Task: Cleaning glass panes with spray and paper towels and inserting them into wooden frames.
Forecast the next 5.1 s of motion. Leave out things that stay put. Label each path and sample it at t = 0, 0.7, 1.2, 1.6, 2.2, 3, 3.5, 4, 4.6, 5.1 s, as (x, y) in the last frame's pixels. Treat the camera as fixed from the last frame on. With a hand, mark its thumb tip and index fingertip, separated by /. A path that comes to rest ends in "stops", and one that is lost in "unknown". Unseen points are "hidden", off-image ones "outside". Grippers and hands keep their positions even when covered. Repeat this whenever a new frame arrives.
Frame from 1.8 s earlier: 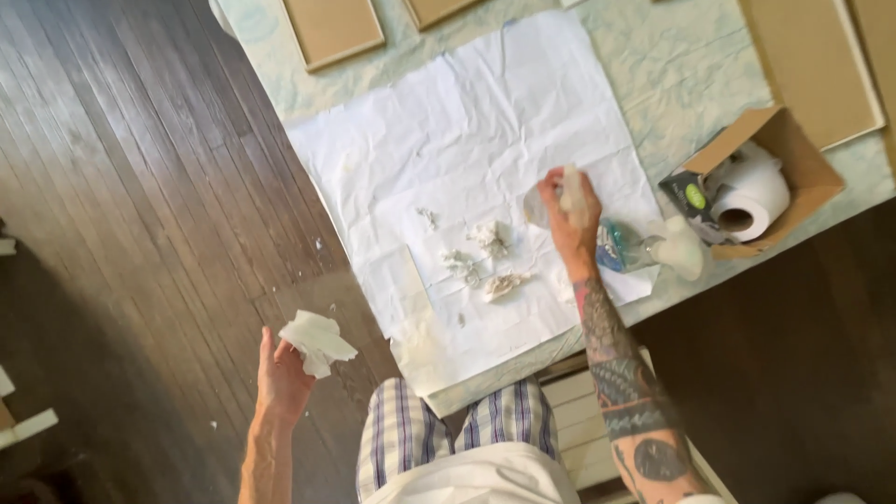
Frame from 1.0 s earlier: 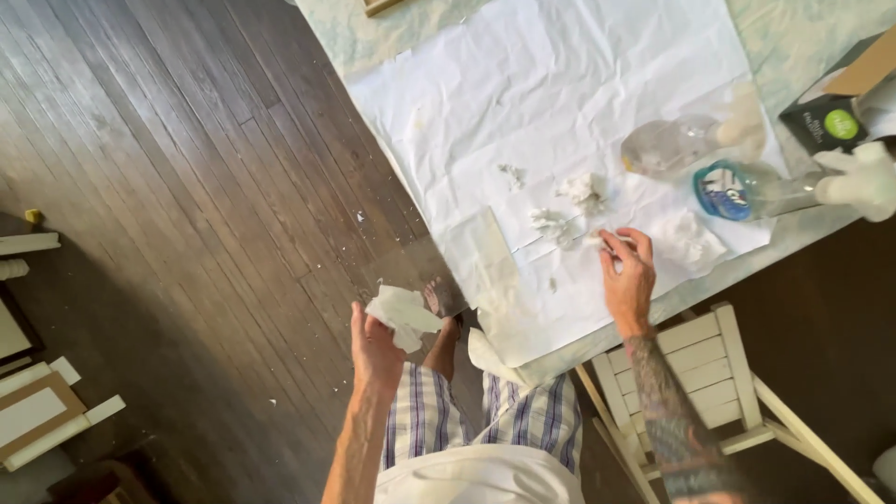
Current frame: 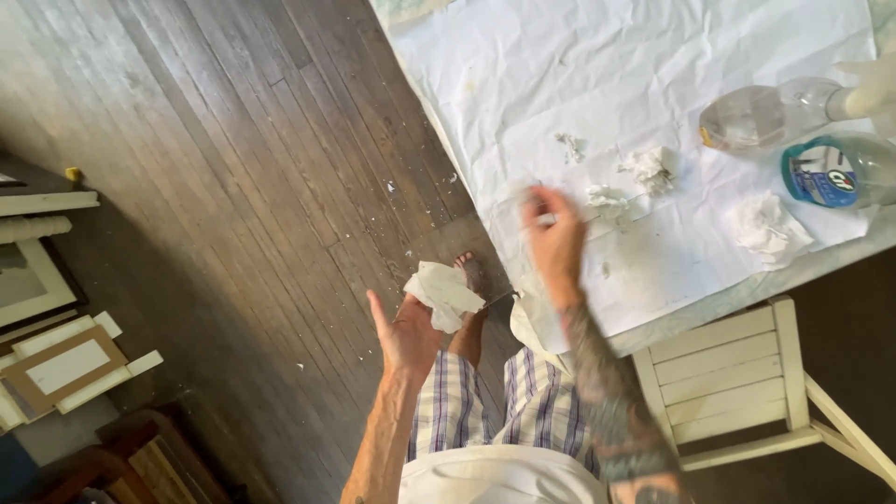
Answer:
brown-stained paper towel wad: (529, 203) (545, 221) (554, 237) (404, 346) (400, 287) (530, 195) (476, 211) (408, 267) (441, 256) (398, 307)
left hand: (366, 299)/(434, 271) (366, 299)/(430, 272) (368, 301)/(432, 280) (368, 293)/(437, 283) (372, 299)/(420, 289) (362, 293)/(440, 279) (363, 295)/(434, 281) (372, 289)/(421, 279) (371, 289)/(437, 272) (375, 291)/(440, 274)
right hand: (518, 215)/(520, 200) (538, 234)/(541, 223) (546, 246)/(548, 234) (427, 352)/(426, 336) (444, 278)/(444, 272) (527, 201)/(528, 190) (463, 221)/(460, 206) (429, 282)/(426, 264) (472, 257)/(465, 254) (435, 299)/(416, 289)

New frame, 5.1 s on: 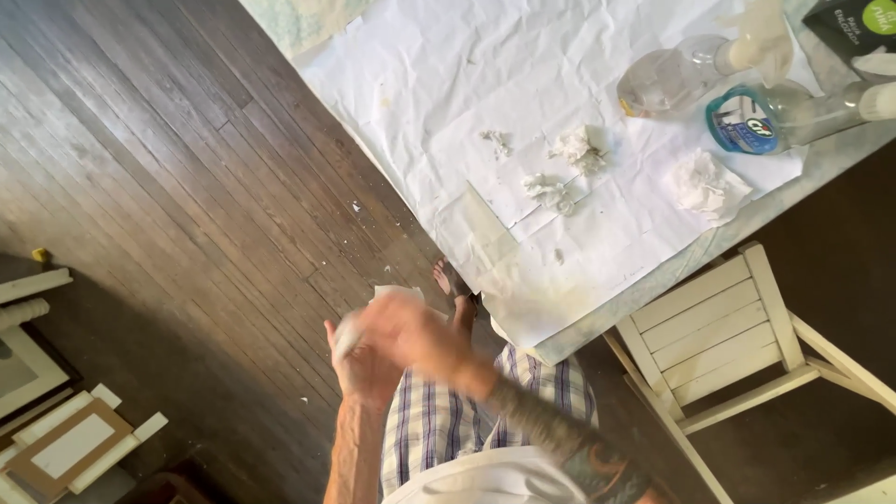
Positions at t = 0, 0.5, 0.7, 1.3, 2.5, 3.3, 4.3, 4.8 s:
clear glass pane: (431, 267) (434, 270) (430, 271) (429, 274) (429, 280) (433, 280) (461, 279) (451, 265)
folded white paper towel: (396, 295) (407, 316) (404, 316) (402, 319) (391, 330) (392, 329) (450, 250) (398, 248)
brown-stained paper towel wad: (346, 336) (327, 393) (475, 215) (460, 281) (523, 298) (612, 237) (630, 239) (630, 239)
left hand: (330, 320)/(394, 290) (327, 324)/(387, 306) (323, 321)/(394, 294) (326, 323)/(392, 298) (368, 339)/(376, 318) (394, 327)/(388, 316) (443, 286)/(456, 295) (401, 292)/(420, 279)
right hand: (387, 318)/(366, 312) (360, 352)/(344, 351) (480, 235)/(466, 223) (457, 292)/(452, 279) (530, 298)/(526, 289) (616, 252)/(633, 225) (459, 359)/(506, 255) (452, 337)/(498, 239)

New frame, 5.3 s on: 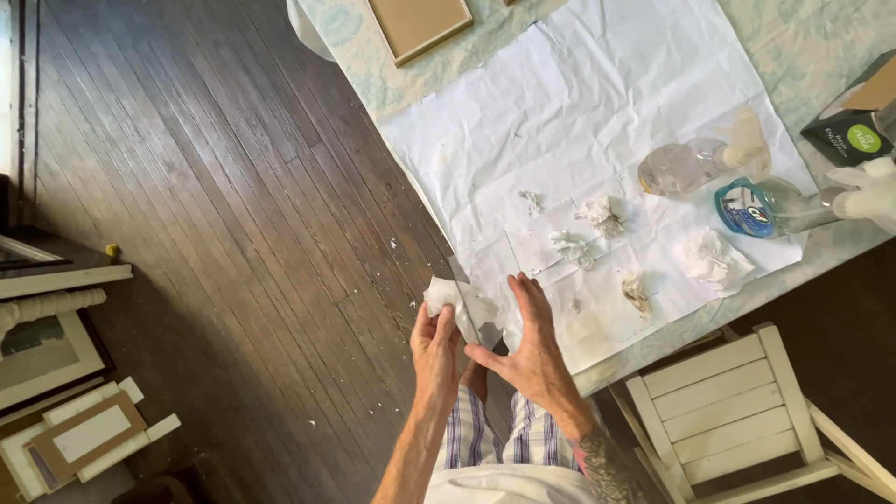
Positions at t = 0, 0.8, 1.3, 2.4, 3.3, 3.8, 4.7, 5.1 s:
clear glass pane: (483, 291) (474, 295) (471, 303) (464, 302) (468, 297) (470, 298) (456, 299) (465, 295)
folded white paper towel: (448, 301) (429, 324) (433, 332) (423, 331) (427, 332) (428, 334) (425, 333) (428, 318)
clear spray bottle with cream trigger: (693, 164) (687, 160) (619, 318) (694, 368) (694, 178) stops
brown-stained paper towel wad: (636, 293) (636, 293) (636, 293) (636, 293) (636, 293) (523, 252) (493, 247) (381, 317)
left hand: (448, 309)/(449, 301) (418, 327)/(419, 310) (413, 332)/(415, 314) (408, 335)/(415, 318) (403, 336)/(401, 337) (404, 340)/(412, 320) (401, 331)/(412, 315) (400, 338)/(408, 327)
right hand: (469, 352)/(512, 279) (689, 146)/(726, 120) (574, 320)/(576, 309) (655, 352)/(663, 344) (673, 250)/(695, 240) (523, 258)/(530, 245) (493, 255)/(491, 243) (399, 329)/(397, 315)

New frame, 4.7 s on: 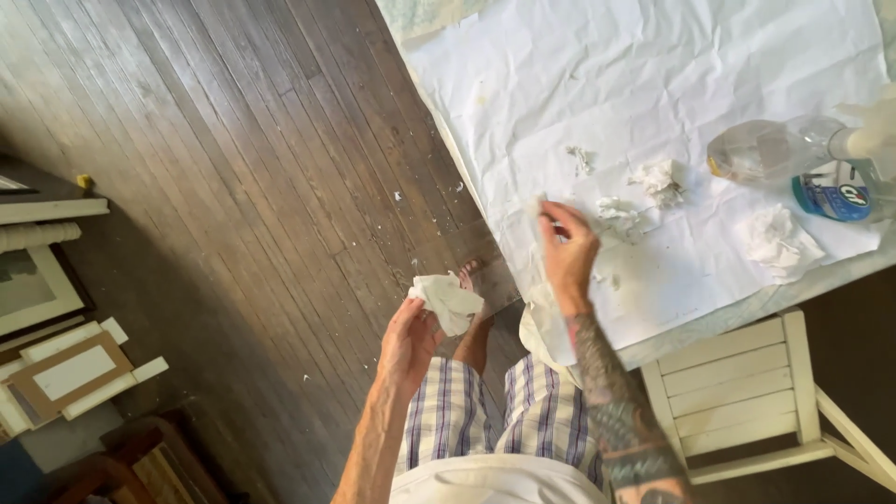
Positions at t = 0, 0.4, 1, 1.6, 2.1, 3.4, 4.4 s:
folded white paper towel: (447, 301) (448, 283) (444, 294) (443, 296) (446, 302) (451, 302) (466, 303)
brown-stained paper towel wad: (540, 210) (409, 287) (420, 321) (475, 318) (424, 361) (496, 214) (408, 270)
left hand: (420, 298)/(432, 280) (416, 303)/(426, 293) (417, 308)/(422, 308) (416, 305)/(427, 303) (421, 301)/(436, 295) (424, 301)/(436, 290) (422, 303)/(433, 299)
right hand: (534, 219)/(533, 205) (426, 300)/(425, 285) (440, 331)/(433, 314) (529, 299)/(475, 315) (459, 362)/(446, 348) (513, 221)/(495, 219) (425, 294)/(422, 270)

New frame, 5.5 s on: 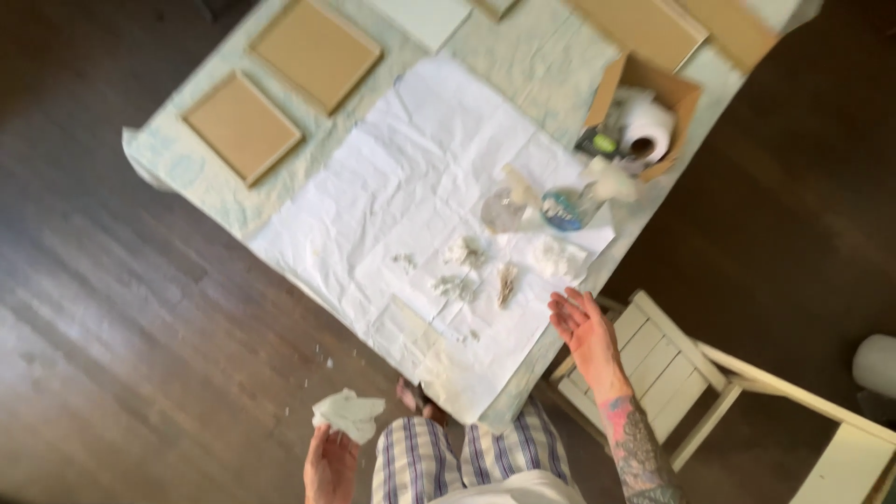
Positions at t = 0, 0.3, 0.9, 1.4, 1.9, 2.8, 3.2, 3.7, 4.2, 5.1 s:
blue Cif spray bottle: (575, 203) (575, 203) (578, 199) (623, 227) (526, 367) (603, 340) (596, 201) (588, 197) stops
crumpled grey-white paper towel wad: (454, 288) (454, 288) (454, 288) (454, 288) (454, 288) (454, 288) (454, 288) (454, 288) (449, 283) (330, 365)
left hand: (324, 424)/(330, 413) (332, 408)/(334, 399) (330, 416)/(337, 399) (333, 416)/(340, 401) (334, 413)/(342, 394) (332, 414)/(338, 396) (326, 417)/(326, 408) (331, 421)/(331, 416) (339, 422)/(343, 404) (340, 424)/(341, 417)
right hand: (584, 294)/(565, 291) (695, 323)/(646, 302) (582, 195)/(596, 171) (603, 216)/(598, 191) (479, 396)/(479, 390) (570, 353)/(559, 342) (601, 186)/(598, 168) (614, 226)/(621, 213) (453, 288)/(442, 278) (339, 365)/(329, 359)

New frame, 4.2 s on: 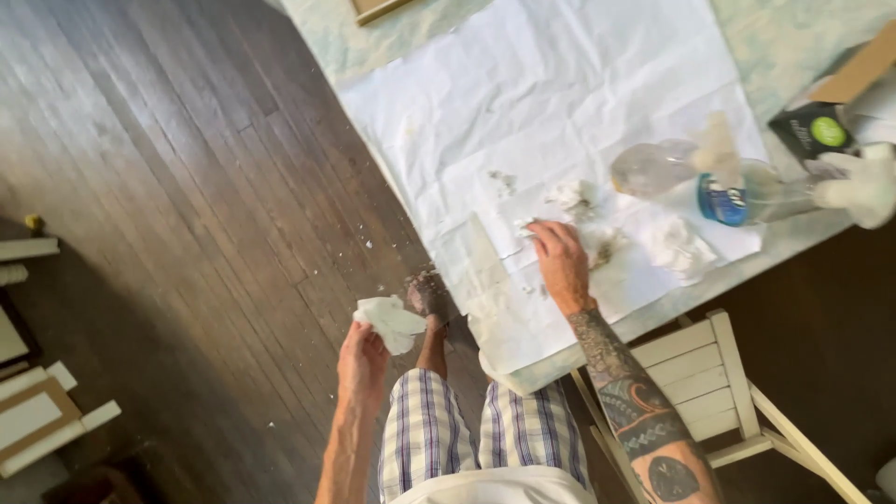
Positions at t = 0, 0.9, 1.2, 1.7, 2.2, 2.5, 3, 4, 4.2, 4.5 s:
crumpled grey-white paper towel wad: (533, 231) (381, 271) (417, 244) (464, 245) (495, 250) (342, 383) (355, 388) (356, 287) (357, 282) (394, 255)
right hand: (538, 239)/(531, 224) (393, 277)/(385, 266) (425, 252)/(417, 244) (464, 260)/(458, 248) (494, 263)/(487, 254) (367, 376)/(363, 362) (379, 381)/(367, 377) (395, 292)/(387, 277) (377, 296)/(366, 281) (412, 264)/(408, 254)

